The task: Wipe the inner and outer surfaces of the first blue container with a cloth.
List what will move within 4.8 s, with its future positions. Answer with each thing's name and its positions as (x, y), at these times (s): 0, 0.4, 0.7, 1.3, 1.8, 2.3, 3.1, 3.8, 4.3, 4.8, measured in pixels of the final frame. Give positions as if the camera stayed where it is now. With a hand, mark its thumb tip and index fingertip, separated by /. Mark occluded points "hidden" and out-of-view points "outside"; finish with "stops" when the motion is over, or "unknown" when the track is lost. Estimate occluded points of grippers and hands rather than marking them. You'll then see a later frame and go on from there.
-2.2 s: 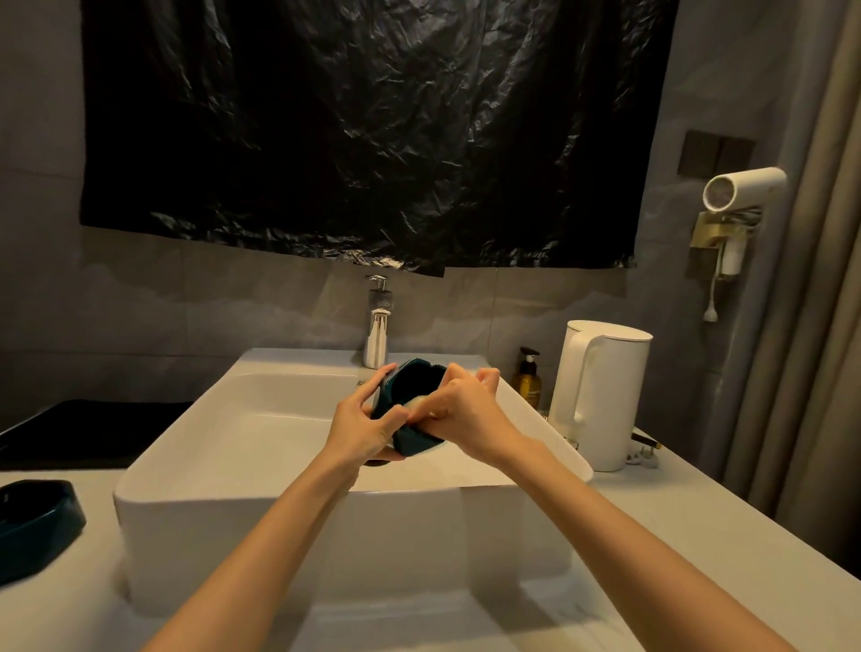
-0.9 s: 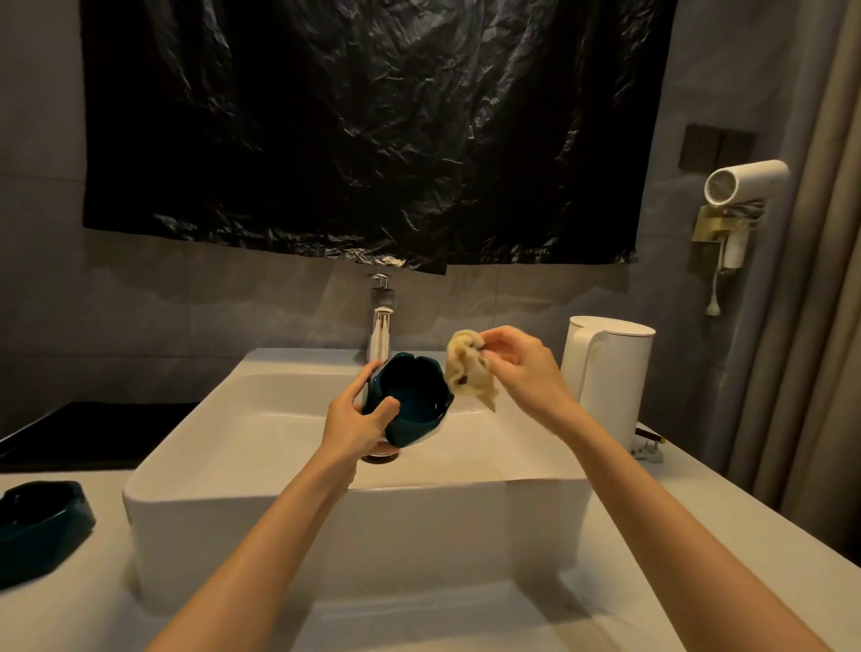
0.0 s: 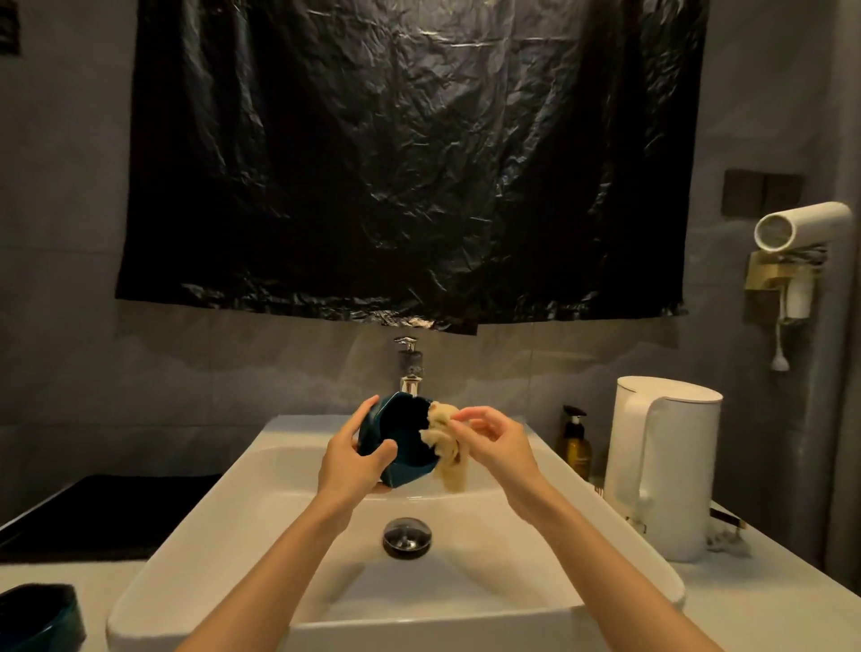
dark teal faceted ceramic ashtray: (400, 438) (405, 446) (405, 451) (415, 459) (416, 471) (416, 471) (409, 474) (409, 483) (417, 453) (411, 462)
pale yellow spotted cloth: (445, 442) (449, 473) (434, 516) (444, 518) (452, 499) (449, 510) (446, 530) (440, 529) (435, 500) (439, 511)
left hand: (391, 442)/(375, 396) (404, 456)/(390, 399) (401, 460)/(391, 402) (410, 474)/(403, 407) (413, 476)/(409, 412) (413, 455)/(410, 410) (403, 468)/(401, 415) (400, 464)/(405, 420) (421, 456)/(403, 405) (409, 456)/(401, 408)
right hand: (450, 420)/(449, 418) (433, 441)/(435, 428) (407, 479)/(401, 465) (424, 476)/(429, 465) (450, 452)/(444, 443) (451, 458)/(445, 464) (429, 483)/(421, 453) (436, 467)/(426, 455) (448, 449)/(445, 436) (444, 450)/(443, 448)

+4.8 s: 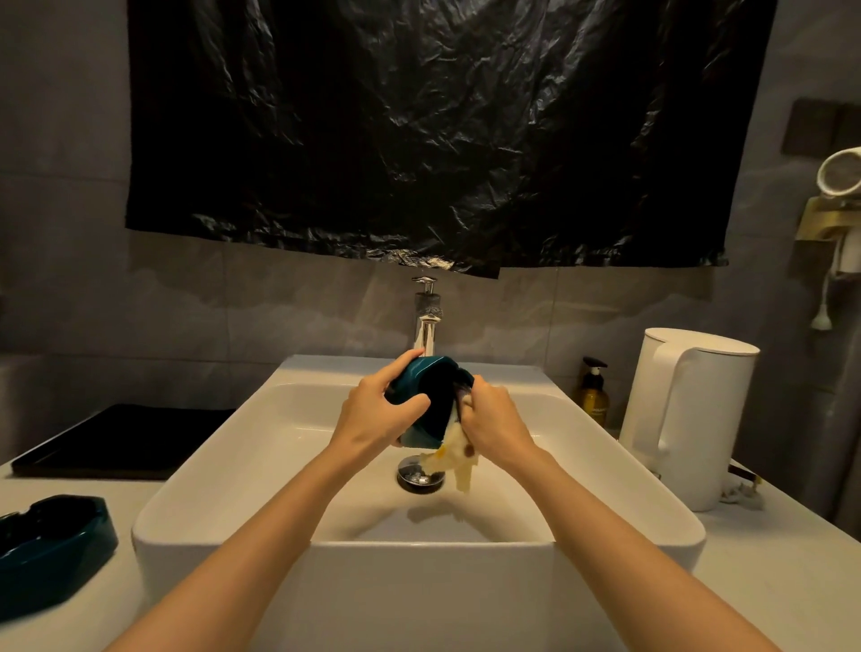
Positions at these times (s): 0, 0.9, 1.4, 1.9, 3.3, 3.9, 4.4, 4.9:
dark teal faceted ceramic ashtray: (428, 401) (428, 422) (423, 413) (427, 425) (424, 421) (429, 387) (424, 399) (419, 423)
left hand: (426, 394)/(419, 347) (429, 408)/(431, 366) (420, 400)/(416, 359) (427, 409)/(425, 366) (422, 406)/(425, 361) (425, 402)/(421, 342) (422, 410)/(419, 354) (419, 412)/(417, 366)
right hand: (462, 392)/(459, 389) (458, 400)/(458, 403) (443, 429)/(449, 406) (445, 431)/(442, 416) (454, 415)/(445, 403) (455, 401)/(447, 401) (451, 399)/(444, 371) (448, 413)/(438, 399)

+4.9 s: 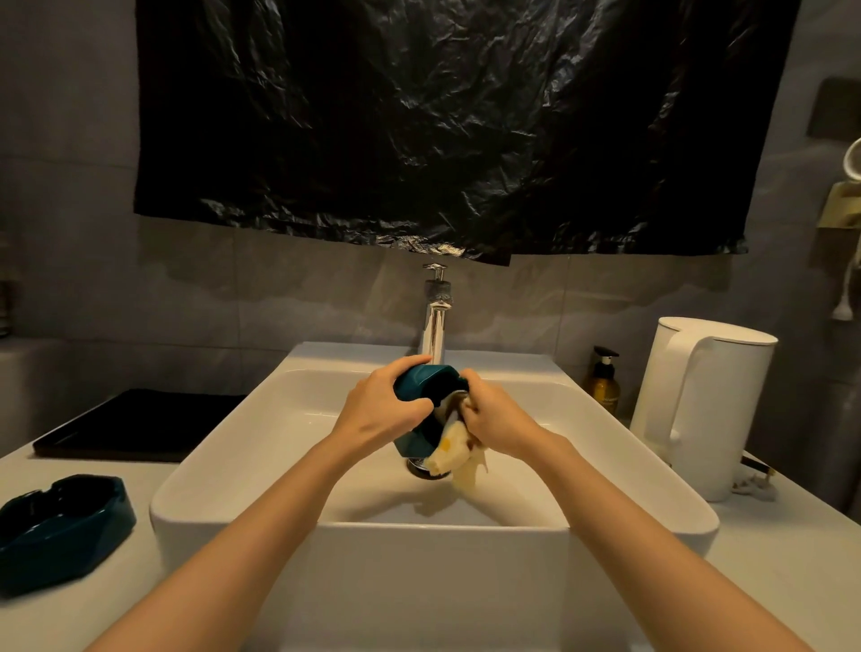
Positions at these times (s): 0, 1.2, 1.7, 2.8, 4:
dark teal faceted ceramic ashtray: (429, 409) (427, 410) (411, 378) (419, 403) (416, 410)
pale yellow spotted cloth: (456, 444) (454, 372) (437, 426) (451, 391) (407, 374)
left hand: (430, 398)/(428, 353) (418, 376)/(424, 361) (401, 360)/(402, 329) (402, 389)/(399, 357) (405, 377)/(410, 356)
right hand: (458, 399)/(448, 386) (446, 375)/(433, 359) (441, 373)/(438, 372) (440, 343)/(445, 357) (420, 369)/(398, 362)

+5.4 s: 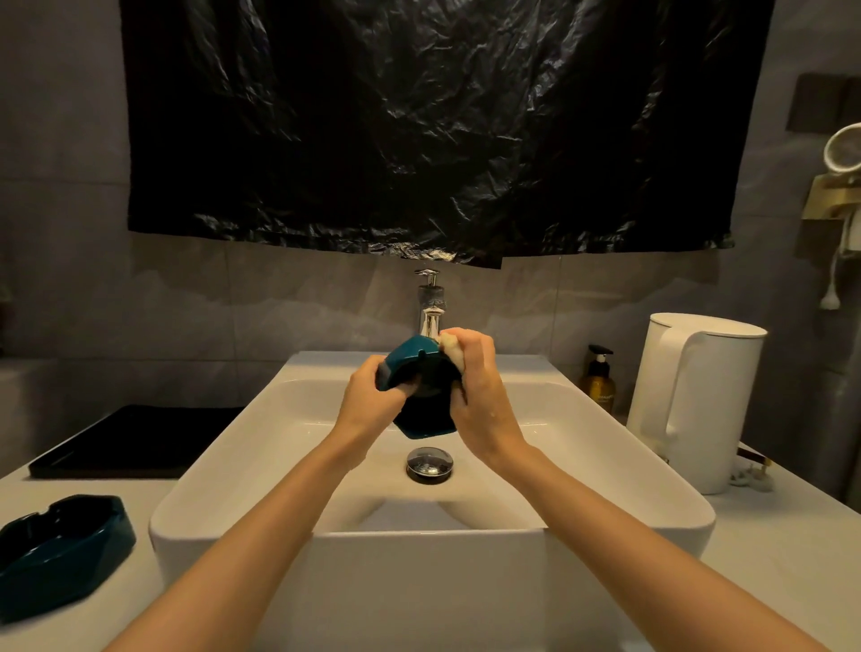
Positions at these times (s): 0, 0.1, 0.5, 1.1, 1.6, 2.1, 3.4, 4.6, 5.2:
dark teal faceted ceramic ashtray: (421, 387) (425, 399) (410, 410) (409, 399) (409, 407) (408, 390) (420, 422) (428, 403) (405, 404)
pale yellow spotted cloth: (452, 352) (437, 363) (400, 378) (414, 360) (401, 368) (424, 354) (403, 382) (448, 358) (413, 364)
left hand: (412, 381)/(405, 365) (422, 387)/(412, 365) (408, 386)/(403, 365) (398, 383)/(393, 362) (398, 380)/(396, 366) (396, 381)/(387, 359) (407, 394)/(407, 379) (421, 387)/(409, 371) (401, 388)/(398, 371)
right hand: (443, 372)/(443, 332) (440, 383)/(430, 345) (422, 394)/(392, 362) (420, 369)/(400, 347) (410, 370)/(389, 353) (432, 355)/(411, 335) (412, 371)/(392, 358) (428, 361)/(422, 350) (417, 368)/(395, 354)

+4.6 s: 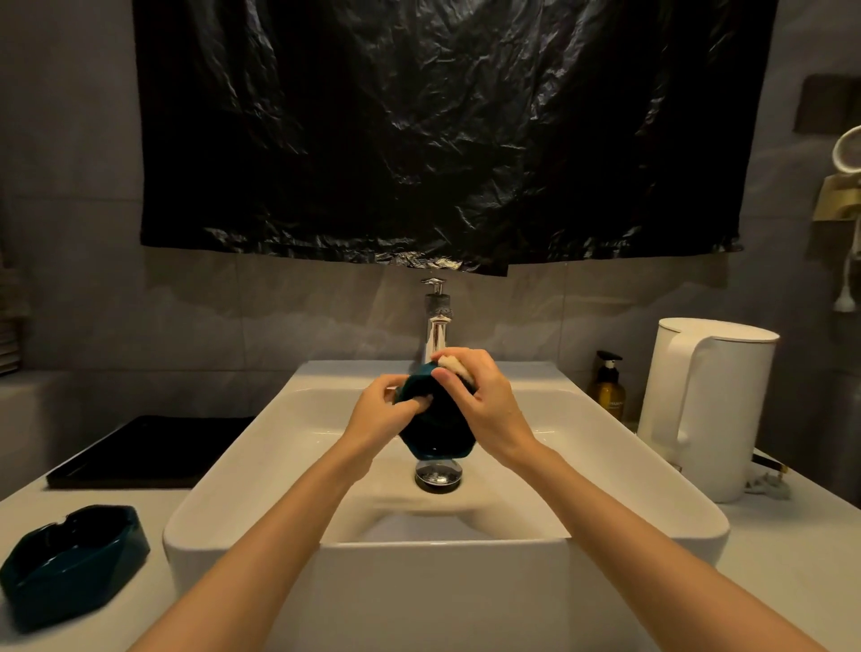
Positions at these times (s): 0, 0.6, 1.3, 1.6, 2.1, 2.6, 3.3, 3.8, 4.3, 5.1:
dark teal faceted ceramic ashtray: (436, 411) (413, 412) (413, 406) (392, 390) (423, 386) (450, 381) (417, 395) (428, 407) stops
pale yellow spotted cloth: (455, 367) (420, 373) (431, 357) (418, 364) (458, 441) (464, 357) (466, 370) (439, 372) (462, 411) (475, 438)
left hand: (428, 395)/(416, 379) (409, 397)/(406, 380) (419, 401)/(407, 397) (413, 395)/(405, 400) (424, 382)/(411, 380) (423, 361)/(450, 388) (411, 373)/(413, 374) (418, 373)/(428, 380) (418, 371)/(433, 372) (413, 354)/(439, 373)
right hand: (435, 370)/(429, 359) (425, 377)/(402, 364) (443, 363)/(421, 349) (406, 377)/(406, 332) (444, 376)/(447, 343) (461, 371)/(464, 338) (455, 360)/(459, 336) (436, 365)/(423, 352) (450, 357)/(437, 347) (442, 360)/(445, 348)

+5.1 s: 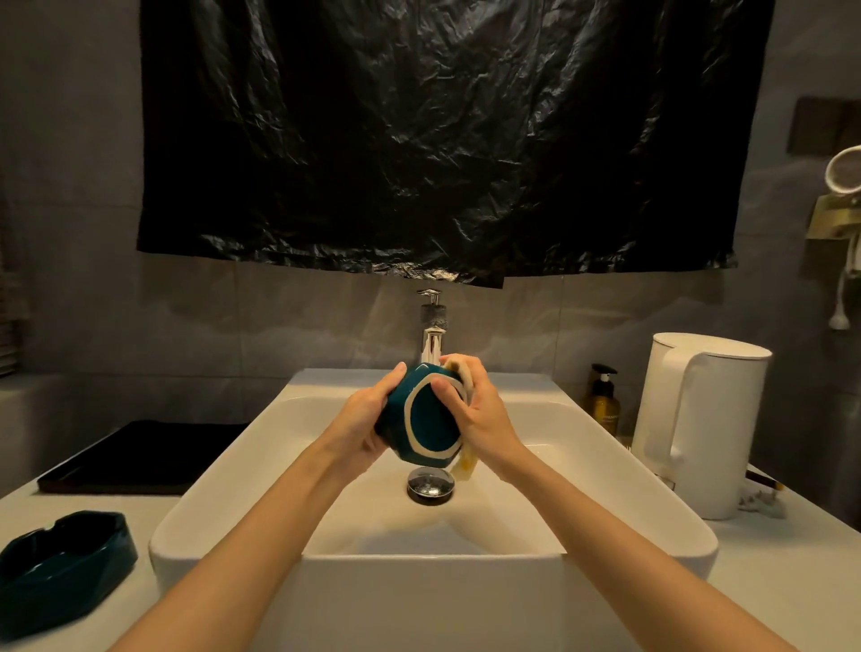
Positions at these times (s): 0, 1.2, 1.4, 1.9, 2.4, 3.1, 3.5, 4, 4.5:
dark teal faceted ceramic ashtray: (422, 415) (405, 420) (407, 409) (403, 398) (393, 390) (358, 393) (386, 404) stops
pale yellow spotted cloth: (465, 450) (416, 378) (446, 388) (451, 406) (439, 411) (392, 395) (410, 411) (430, 413) (422, 425)
left hand: (406, 365)/(431, 385) (396, 370)/(409, 388) (389, 363)/(407, 382) (378, 357)/(402, 374) (365, 359)/(390, 372) (336, 371)/(355, 378) (369, 367)/(391, 382) (381, 369)/(399, 383) (373, 365)/(392, 380)
right hand: (434, 372)/(438, 360) (430, 388)/(409, 364) (447, 381)/(435, 360) (448, 382)/(438, 352) (441, 383)/(431, 352) (408, 432)/(378, 381) (406, 409)/(387, 375) (420, 395)/(418, 380) (410, 418)/(406, 399)

